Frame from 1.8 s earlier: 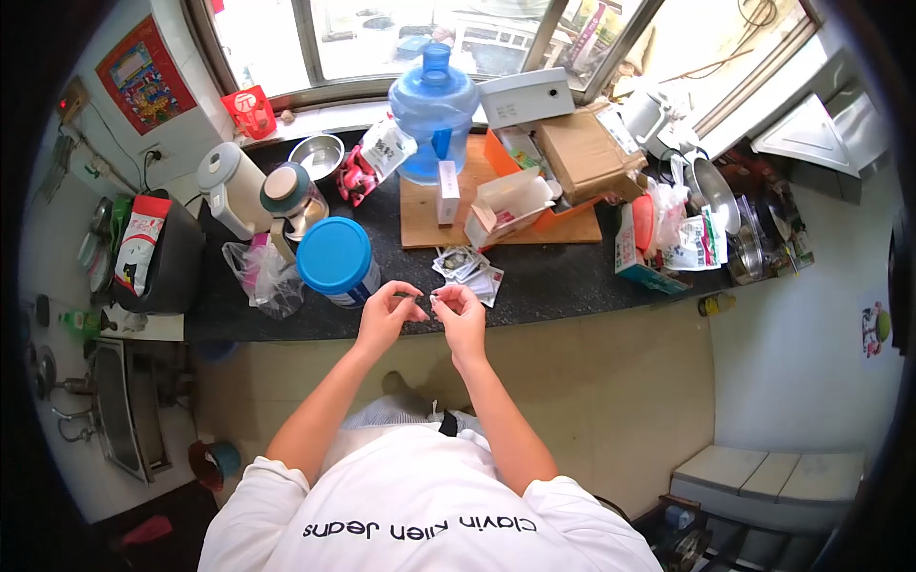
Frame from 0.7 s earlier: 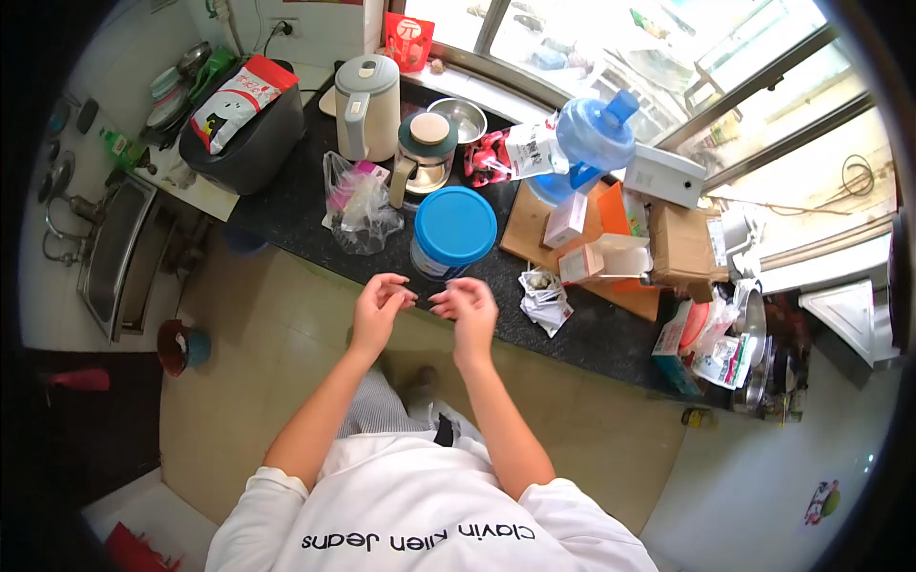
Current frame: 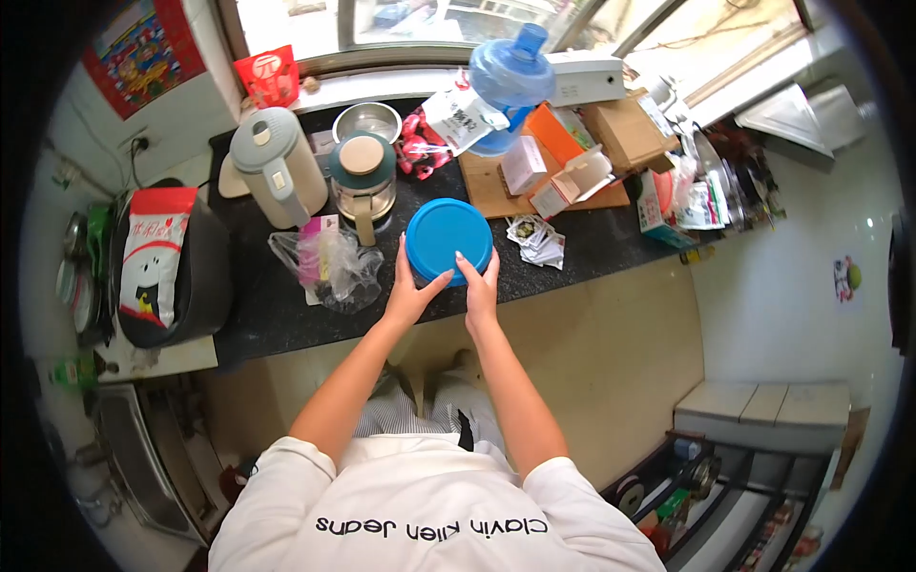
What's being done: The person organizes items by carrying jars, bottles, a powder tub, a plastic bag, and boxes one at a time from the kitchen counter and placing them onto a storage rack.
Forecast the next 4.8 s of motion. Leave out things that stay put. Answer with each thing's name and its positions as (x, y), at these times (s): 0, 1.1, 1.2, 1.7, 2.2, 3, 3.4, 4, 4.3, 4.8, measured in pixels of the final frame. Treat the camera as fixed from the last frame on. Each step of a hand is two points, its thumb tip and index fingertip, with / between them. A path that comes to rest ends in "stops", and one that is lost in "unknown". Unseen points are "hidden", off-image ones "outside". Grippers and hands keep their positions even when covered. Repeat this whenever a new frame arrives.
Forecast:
powder tub with blue lid: (448, 245) (624, 430) (630, 449) (664, 504) (689, 516) (721, 511) (735, 526) (747, 554) (753, 556) (767, 554)
left hand: (448, 276)/(403, 236) (622, 454)/(630, 398) (625, 471)/(639, 417) (658, 519)/(679, 478) (687, 523)/(705, 496) (718, 508)/(732, 493) (726, 524)/(745, 509) (739, 550)/(758, 539) (746, 550)/(760, 542) (760, 546)/(775, 544)
right hand: (461, 256)/(487, 241) (658, 476)/(659, 456) (663, 494)/(665, 477) (663, 532)/(661, 520) (678, 530)/(683, 531) (711, 513)/(707, 526) (727, 528)/(722, 541) (738, 552)/(734, 566) (747, 553)/(741, 570) (760, 555)/(755, 569)

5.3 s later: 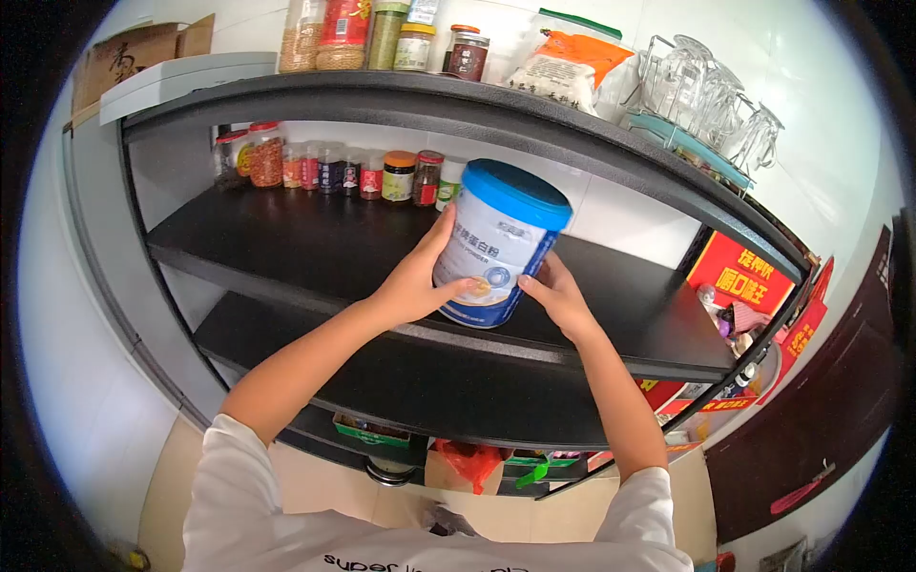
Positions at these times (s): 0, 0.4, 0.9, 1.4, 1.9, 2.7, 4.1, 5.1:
powder tub with blue lid: (497, 245) (499, 214) (502, 210) (505, 202) (503, 196) (503, 196) hidden hidden
left hand: (470, 286)/(449, 205) (470, 255)/(460, 185) (477, 220)/(471, 178) (491, 236)/(495, 193) (652, 463)/(645, 449) (528, 453)/(520, 443) unknown
right hand: (516, 279)/(526, 242) (516, 236)/(530, 215) (517, 214)/(532, 208) (509, 229)/(528, 231) (510, 256)/(523, 258) (489, 391)/(511, 354) unknown

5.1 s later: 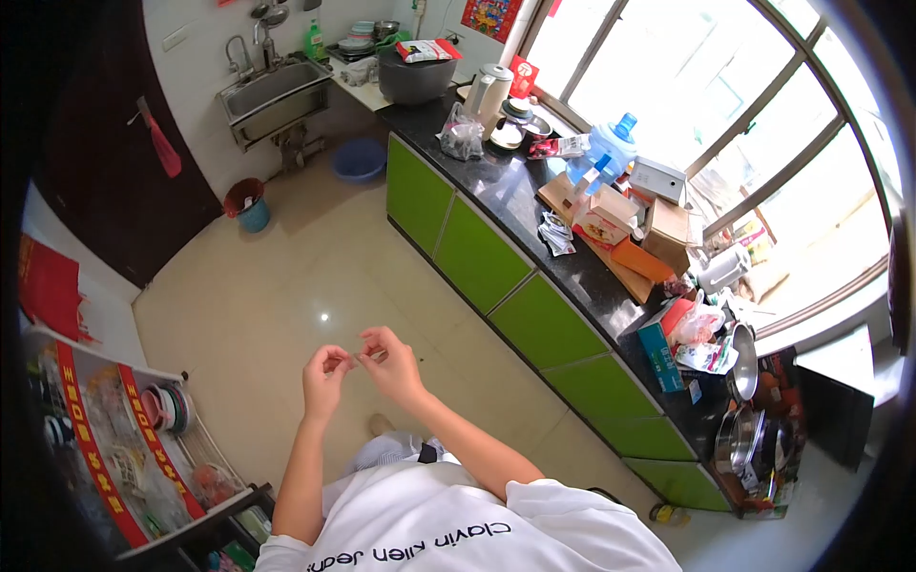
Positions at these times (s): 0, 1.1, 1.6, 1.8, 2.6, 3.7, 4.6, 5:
clear plastic bag with dark contents: (461, 136) (461, 136) (461, 136) (461, 136) (466, 134) (476, 126) (484, 139) (519, 137)
left hand: (345, 360)/(344, 357) (374, 225)/(373, 223) (444, 177)/(441, 173) (459, 164)/(457, 161) (452, 117)/(450, 114) (475, 111)/(479, 113) (486, 105)/(482, 107) (512, 100)/(522, 108)
right hand: (364, 355)/(365, 336) (385, 217)/(388, 205) (452, 175)/(455, 168) (470, 167)/(475, 160) (464, 131)/(467, 123) (478, 105)/(488, 94) (510, 119)/(515, 124) (550, 119)/(552, 122)

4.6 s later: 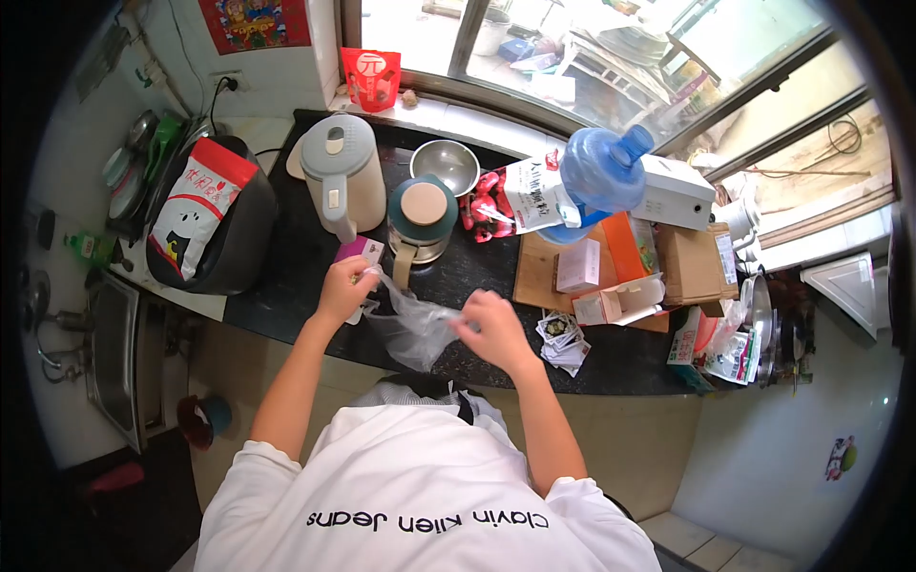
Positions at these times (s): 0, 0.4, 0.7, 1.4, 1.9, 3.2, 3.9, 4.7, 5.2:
clear plastic bag with dark contents: (415, 329) (477, 312) (483, 315) (482, 312) (467, 322) (566, 374) (608, 462) (600, 567) outside
left hand: (374, 276)/(370, 282) (437, 294)/(463, 285) (474, 318)/(491, 295) (491, 296)/(474, 310) (419, 293)/(421, 310) (601, 386)/(605, 370) (617, 459)/(617, 452) (626, 559)/(617, 561) outside
right hand: (454, 322)/(467, 325) (534, 290)/(537, 289) (513, 302)/(510, 289) (535, 306)/(544, 288) (528, 326)/(539, 316) (549, 375)/(557, 358) (635, 478)/(632, 466) outside outside

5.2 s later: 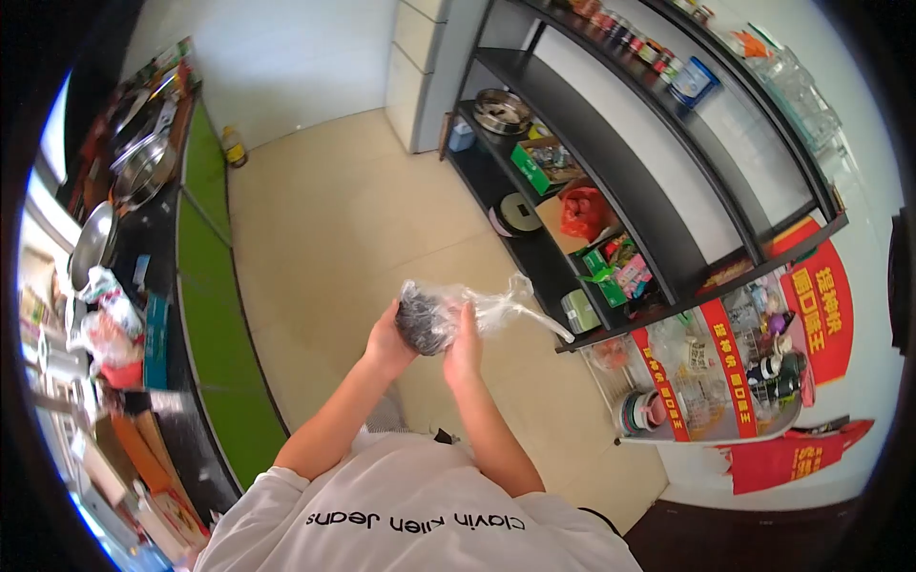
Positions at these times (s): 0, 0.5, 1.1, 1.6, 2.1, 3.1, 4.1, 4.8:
clear plastic bag with dark contents: (437, 317) (469, 199) (536, 153) (632, 132) (665, 106) (702, 104) (706, 110) (709, 109)
left hand: (397, 301)/(425, 298) (417, 186)/(419, 172) (510, 189)/(516, 150) (601, 150)/(602, 133) (646, 121)/(651, 105) (689, 116)/(694, 115) (691, 124)/(701, 115) (670, 107)/(690, 99)
right hand: (470, 304)/(449, 300) (508, 201)/(489, 192) (545, 157)/(535, 152) (612, 132)/(622, 130) (652, 110)/(656, 108) (692, 122)/(699, 122) (695, 120)/(708, 118) (680, 106)/(686, 101)

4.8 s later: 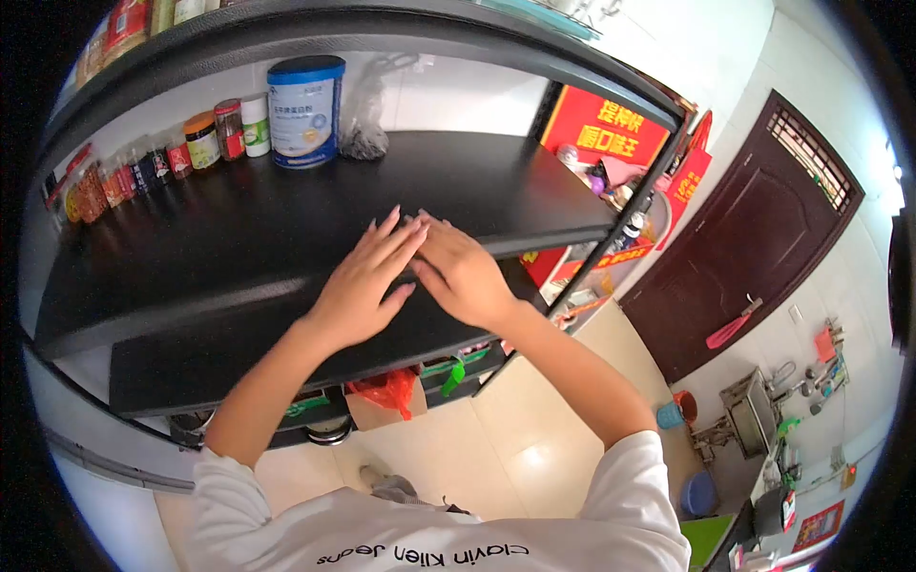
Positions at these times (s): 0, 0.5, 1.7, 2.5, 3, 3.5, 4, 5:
left hand: (407, 286)/(423, 228) (560, 474)/(587, 453) (840, 439)/(858, 398) (710, 475)/(706, 478) (733, 514)/(728, 517) (747, 553)/(743, 554) (751, 544)/(754, 544) (753, 532)/(752, 533)
right hand: (421, 266)/(414, 236) (567, 471)/(574, 458) (708, 492)/(715, 485) (713, 483)/(710, 482) (735, 523)/(733, 522) (742, 561)/(740, 560) (749, 552)/(749, 553) (743, 545)/(743, 545)

